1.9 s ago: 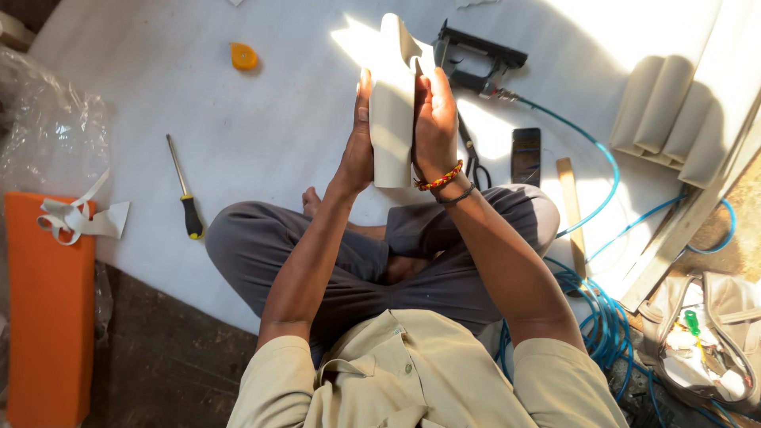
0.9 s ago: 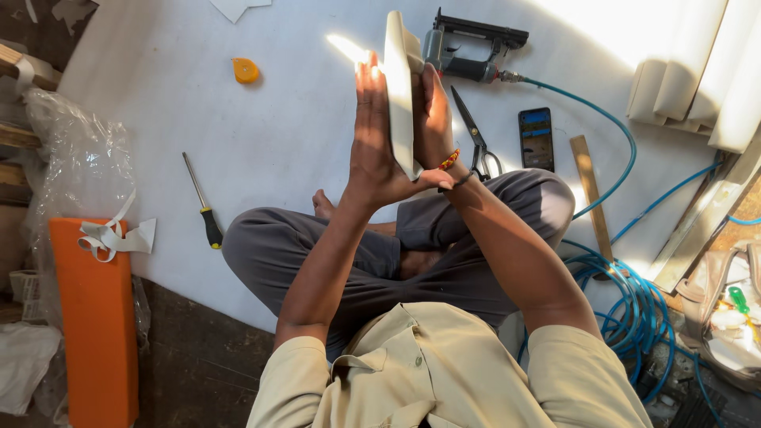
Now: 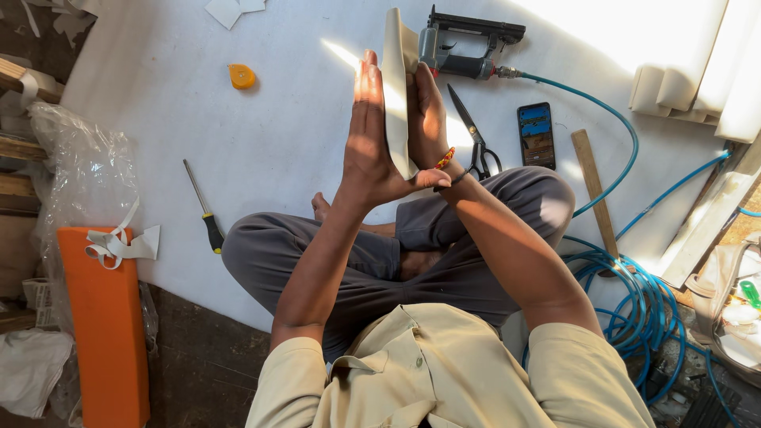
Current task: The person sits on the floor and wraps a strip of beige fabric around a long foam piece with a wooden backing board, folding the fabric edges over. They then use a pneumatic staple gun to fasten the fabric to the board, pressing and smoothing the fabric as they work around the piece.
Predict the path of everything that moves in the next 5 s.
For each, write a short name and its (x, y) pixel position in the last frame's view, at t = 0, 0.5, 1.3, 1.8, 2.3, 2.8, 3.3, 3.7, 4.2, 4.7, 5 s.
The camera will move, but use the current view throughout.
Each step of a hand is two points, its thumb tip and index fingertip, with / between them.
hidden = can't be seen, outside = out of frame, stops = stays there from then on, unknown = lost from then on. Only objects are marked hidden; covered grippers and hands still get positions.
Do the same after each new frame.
beige fabric-wrapped foam and wood board: (398, 90) (390, 83) (332, 76) (328, 104) (294, 97) (295, 97) (294, 87) (295, 84) (289, 111) (277, 142) (288, 162)
pneumatic staple gun: (468, 45) (468, 45) (468, 45) (468, 45) (459, 38) (369, 72) (344, 102) (347, 103) (418, 30) (467, 39) (466, 38)
left hand: (453, 185)/(380, 70) (410, 174)/(364, 63) (347, 106)/(305, 77) (298, 108)/(268, 82) (267, 99)/(232, 75) (279, 102)/(241, 75) (290, 110)/(250, 74) (293, 106)/(230, 76) (247, 106)/(211, 82) (202, 156)/(185, 143) (216, 185)/(211, 177)
right hand: (406, 83)/(400, 77) (402, 72)/(393, 76) (341, 88)/(351, 94) (369, 74)/(372, 72) (445, 63)/(453, 45) (388, 107)/(384, 79) (370, 130)/(366, 115) (373, 129)/(370, 113) (439, 55)/(439, 24) (463, 71)/(465, 46) (439, 69)/(442, 57)

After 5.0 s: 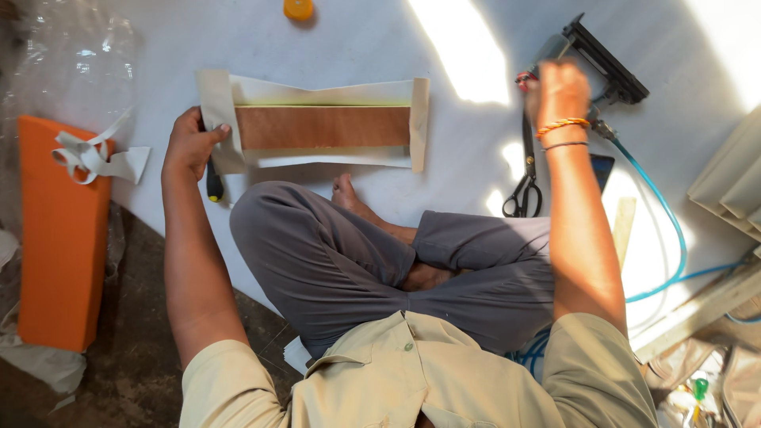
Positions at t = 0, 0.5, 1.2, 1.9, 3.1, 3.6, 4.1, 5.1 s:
beige fabric-wrapped foam and wood board: (319, 124) (331, 138) (347, 135) (357, 131) (342, 142) (332, 152) (346, 138) (349, 133)
pneumatic staple gun: (585, 69) (581, 92) (581, 92) (581, 92) (581, 92) (581, 92) (581, 92) (570, 79)
left hand: (229, 127)/(224, 114) (253, 159)/(244, 153) (276, 130)/(274, 106) (372, 146)/(405, 120) (371, 142)/(405, 116) unknown
right hand: (529, 84)/(539, 71) (416, 114)/(427, 107) (419, 103)/(437, 86) (409, 120)/(435, 92) (407, 127)/(435, 117) (386, 144)/(380, 160) (379, 130)/(369, 133) (538, 84)/(563, 69)

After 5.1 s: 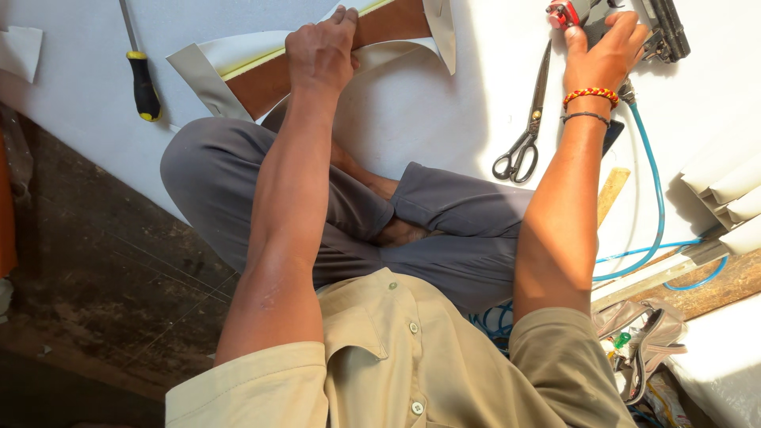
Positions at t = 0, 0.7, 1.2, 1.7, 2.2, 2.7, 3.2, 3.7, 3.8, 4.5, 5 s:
beige fabric-wrapped foam and wood board: (321, 53) (320, 55) (310, 56) (314, 55) (318, 52) (333, 27) (336, 22) (332, 42) (332, 42) (314, 65) (306, 62)
pneumatic staple gun: (616, 26) (514, 51) (394, 72) (402, 58) (546, 16) (549, 33) stops
left hand: (354, 52)/outside (349, 38)/(353, 2) (350, 13)/(356, 9) unknown
right hand: (570, 23)/(608, 8) (513, 86)/(533, 49) (423, 102)/(427, 87) (438, 84)/(444, 66) (497, 20)/outside unknown

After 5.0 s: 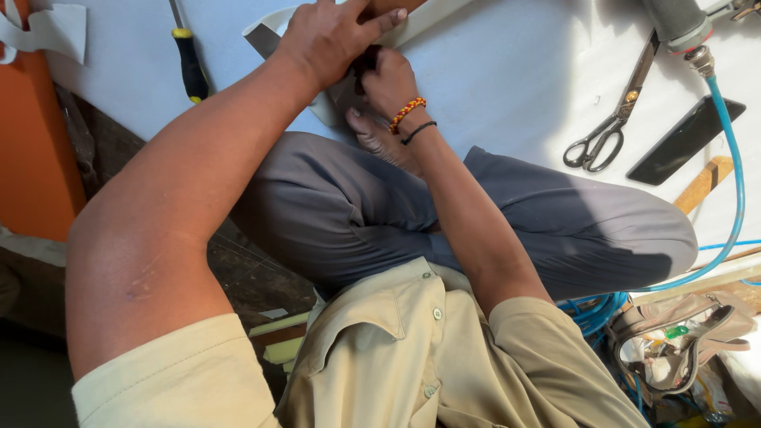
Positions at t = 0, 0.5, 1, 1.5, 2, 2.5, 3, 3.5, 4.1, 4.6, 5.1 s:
beige fabric-wrapped foam and wood board: (363, 30) (368, 25) (370, 28) outside outside outside outside outside outside outside outside
pneumatic staple gun: (690, 18) (690, 18) (690, 18) outside (393, 107) (379, 89) (418, 83) outside outside stops
left hand: (368, 37)/(412, 8) (362, 56)/(415, 4) (352, 53)/(416, 1) (349, 47)/(411, 5) (369, 30)/(426, 0) (401, 22)/outside (392, 25)/outside (359, 60)/(421, 6) (356, 55)/outside outside outside
right hand: (360, 60)/(351, 58) (370, 66)/(354, 60) (542, 0)/(550, 0) (672, 12)/outside (447, 119)/(445, 83) (428, 113)/(425, 81) (458, 108)/(468, 74) outside (401, 30)/outside (403, 8)/outside (392, 14)/outside

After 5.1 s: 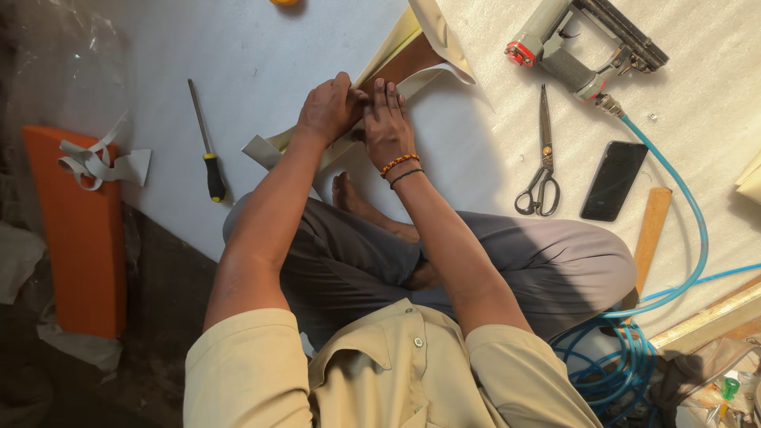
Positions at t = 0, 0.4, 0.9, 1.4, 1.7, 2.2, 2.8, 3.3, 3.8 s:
beige fabric-wrapped foam and wood board: (366, 93) (366, 87) (390, 110) (388, 127) (387, 135) (397, 129) (411, 135) (411, 142) (402, 152)
left hand: (369, 85)/(349, 85) (359, 100)/(348, 88) (365, 140)/(364, 130) (372, 164)/(359, 147) (369, 126)/(353, 130) (398, 103)/(382, 114) (417, 113)/(429, 90) (429, 150)/(429, 88) (408, 146)/(428, 96)
right hand: (353, 127)/(362, 85) (358, 127)/(361, 89) (389, 132)/(387, 114) (390, 122)/(398, 124) (395, 127)/(400, 125) (399, 133)/(404, 128) (412, 135)/(410, 137) (425, 101)/(431, 131) (420, 106)/(430, 134)

